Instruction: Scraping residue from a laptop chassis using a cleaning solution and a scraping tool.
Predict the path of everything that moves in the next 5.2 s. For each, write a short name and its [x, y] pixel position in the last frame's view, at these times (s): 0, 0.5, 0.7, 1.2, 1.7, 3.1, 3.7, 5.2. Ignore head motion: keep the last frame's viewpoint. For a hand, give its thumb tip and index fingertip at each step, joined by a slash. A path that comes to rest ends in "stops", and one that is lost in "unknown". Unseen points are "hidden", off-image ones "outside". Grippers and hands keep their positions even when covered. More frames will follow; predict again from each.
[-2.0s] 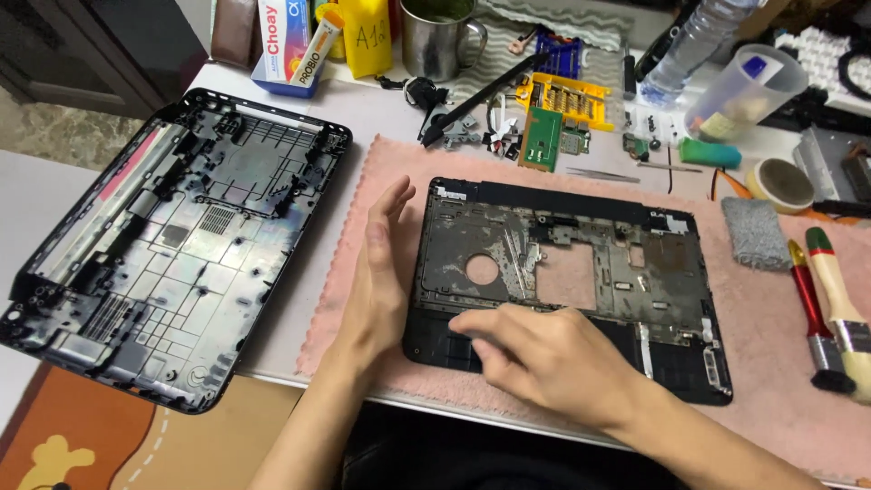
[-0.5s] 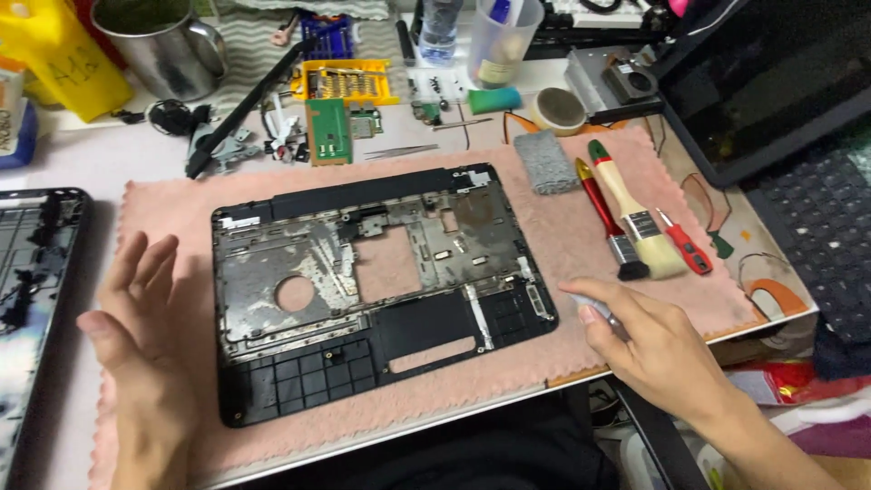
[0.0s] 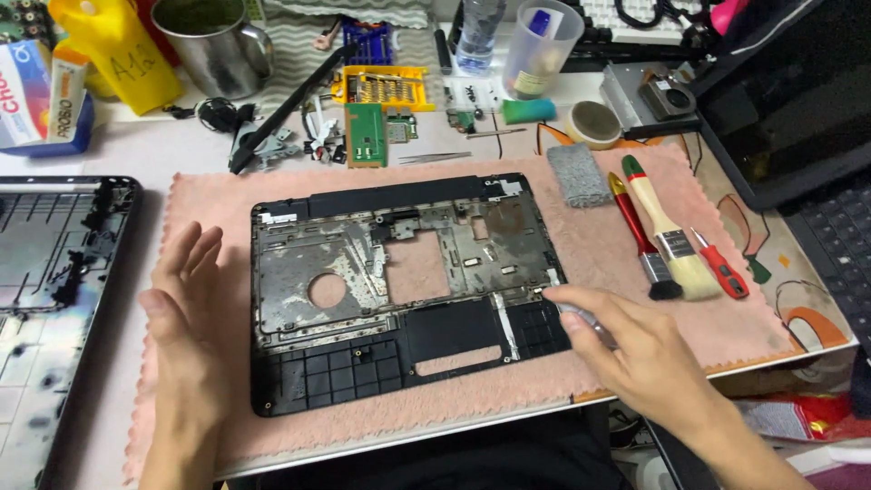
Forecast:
small clear spray bottle: [589, 327] [502, 346] [494, 351] [496, 327] [563, 286] [553, 113] [544, 107] [544, 107]
brush with red and gold handle: [641, 237] [641, 237] [641, 237] [641, 237] [641, 237] [641, 237] [641, 237] [574, 155]
left hand: [142, 301]/[198, 226] [118, 300]/[195, 227] [111, 300]/[191, 228] [126, 290]/[192, 230] [259, 296]/[236, 234] [424, 308]/[410, 227] [409, 271]/[418, 189] [302, 185]/[299, 161]
right hand: [570, 326]/[552, 295] [472, 343]/[449, 319] [458, 348]/[435, 323] [460, 325]/[446, 300] [536, 276]/[529, 249] [555, 101]/[546, 101] [596, 121]/[589, 103] [542, 148]/[540, 152]

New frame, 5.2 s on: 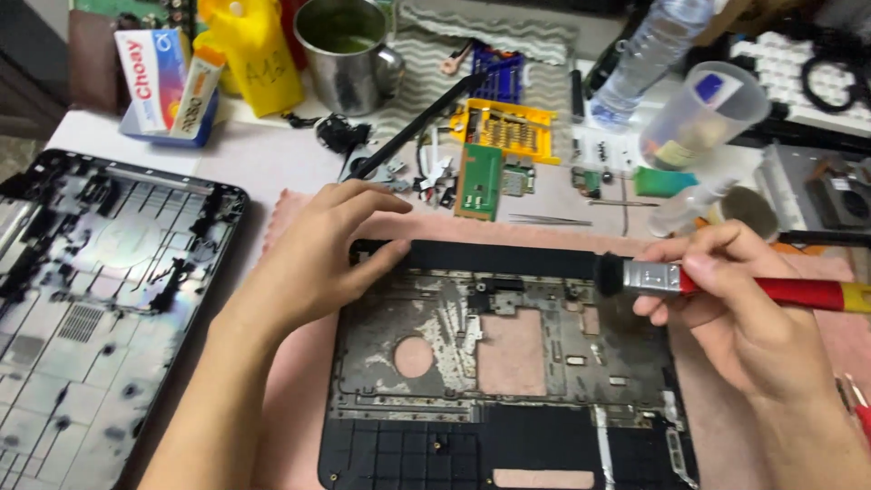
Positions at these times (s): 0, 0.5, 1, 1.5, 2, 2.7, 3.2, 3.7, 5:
black laptop palmrest chassis with metal plate: [506, 374] [510, 371] [506, 381] [490, 438] [531, 444] [530, 431] [525, 419] [520, 403] [529, 408]
brush with red and gold handle: [742, 286] [749, 291] [816, 296] [831, 300] [785, 293] [745, 276] [577, 197] [474, 213] [477, 243]
left hand: [412, 250]/[412, 218] [510, 356]/[508, 253] [488, 379]/[501, 241] [478, 437]/[425, 293] [524, 437]/[421, 340] [423, 242]/[429, 234] [422, 231]/[426, 225] [426, 245]/[431, 242] [433, 247]/[431, 240]
right hand: [693, 259]/[688, 261] [673, 288]/[686, 268] [718, 278]/[727, 260] [727, 260]/[741, 246] [687, 261]/[698, 246] [624, 278]/[641, 252] [505, 247]/[509, 213] [434, 250]/[437, 244] [430, 286]/[438, 282]

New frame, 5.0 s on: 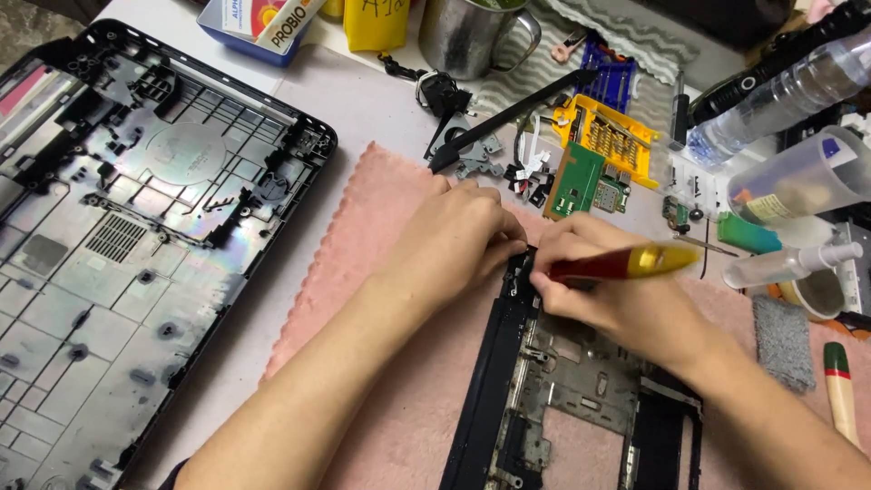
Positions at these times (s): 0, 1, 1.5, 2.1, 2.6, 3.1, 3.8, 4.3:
black laptop palmrest chassis with metal plate: [585, 438] [581, 441] [584, 436] [589, 440] [583, 437] [589, 427] [586, 449] [587, 456]
brush with red and gold handle: [606, 265] [594, 261] [579, 280] [685, 223] [578, 283] [557, 310] [612, 228] [589, 220]
left hand: [520, 250]/[518, 242] [515, 244]/[514, 249] [512, 241]/[507, 252] [513, 281]/[522, 227] [510, 307]/[521, 233] [515, 312]/[517, 230] stops
right hand: [528, 295]/[533, 292] [517, 293]/[520, 286] [510, 288]/[513, 283] [570, 242]/[570, 235] [525, 285]/[521, 271] [527, 284]/[517, 266] [557, 250]/[566, 257] [539, 238]/[549, 251]

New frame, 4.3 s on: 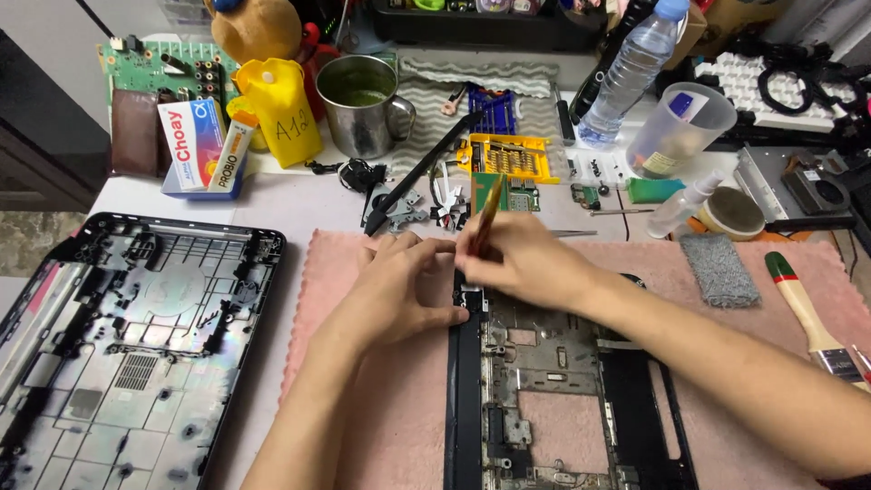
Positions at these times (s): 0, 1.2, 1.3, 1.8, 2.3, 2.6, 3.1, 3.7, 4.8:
brush with red and gold handle: [483, 229] [502, 238] [507, 252] [515, 248] [523, 264] [517, 274] [594, 257] [779, 275] [807, 270]
left hand: [465, 325]/[456, 254] [462, 324]/[458, 263] [463, 324]/[458, 263] [461, 323]/[456, 264] [461, 324]/[458, 265] [460, 323]/[457, 265] [460, 313]/[451, 255] [514, 360]/[482, 358] [500, 344]/[482, 331]
right hand: [450, 256]/[465, 263] [461, 280]/[469, 278] [463, 282]/[474, 282] [482, 288]/[481, 287] [485, 300]/[485, 296] [481, 318]/[480, 317] [527, 300]/[528, 299] [696, 276]/[688, 269] [712, 264]/[711, 265]

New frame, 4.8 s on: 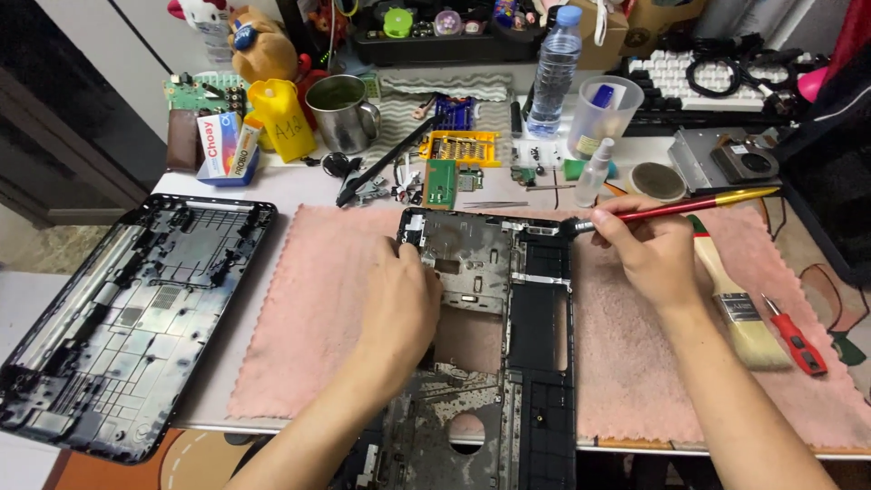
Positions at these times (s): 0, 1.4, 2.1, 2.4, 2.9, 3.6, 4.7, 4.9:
black laptop palmrest chassis with metal plate: [476, 347] [441, 328] [430, 316] [427, 319] stops
brush with red and gold handle: [667, 210] [670, 208] [602, 243] [597, 224] [573, 281] [571, 258] [588, 278] [574, 296]
left hand: [429, 282]/[415, 271] [494, 275]/[502, 194] [496, 279]/[488, 205] [494, 282]/[487, 210] stops
right hand: [594, 211]/[597, 213] [597, 227]/[598, 219] [560, 251]/[569, 260] [551, 247]/[559, 256] [524, 285]/[517, 271] [522, 268]/[514, 264] [541, 268]/[527, 259] [531, 285]/[522, 263]

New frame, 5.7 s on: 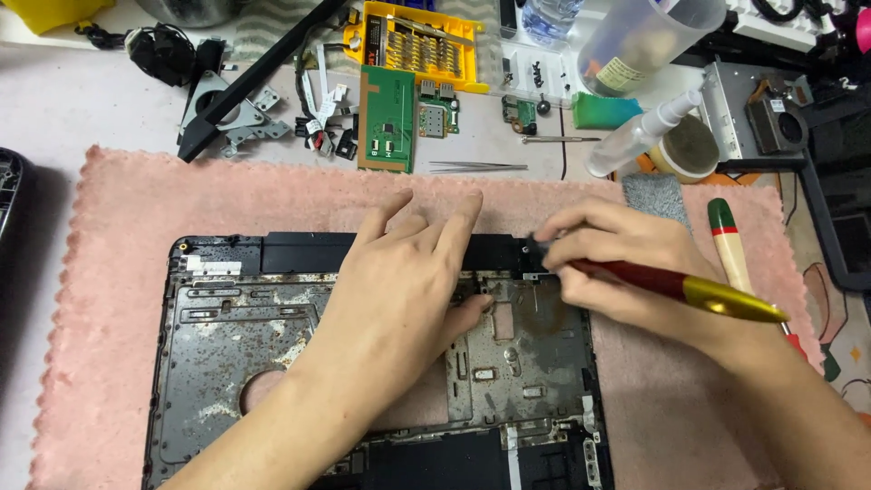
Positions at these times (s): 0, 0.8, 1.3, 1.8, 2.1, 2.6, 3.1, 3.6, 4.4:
brush with red and gold handle: [649, 279] [642, 222] [619, 186] [624, 192] [634, 192] [639, 191] [654, 221] [663, 232] [694, 254]
right hand: [562, 279]/[544, 277] [559, 249]/[544, 246] [536, 235]/[533, 237] [538, 246]/[532, 245] [549, 238]/[548, 241] [558, 232]/[558, 235] [565, 238]/[560, 240] [573, 250]/[565, 249] [596, 276]/[586, 282]

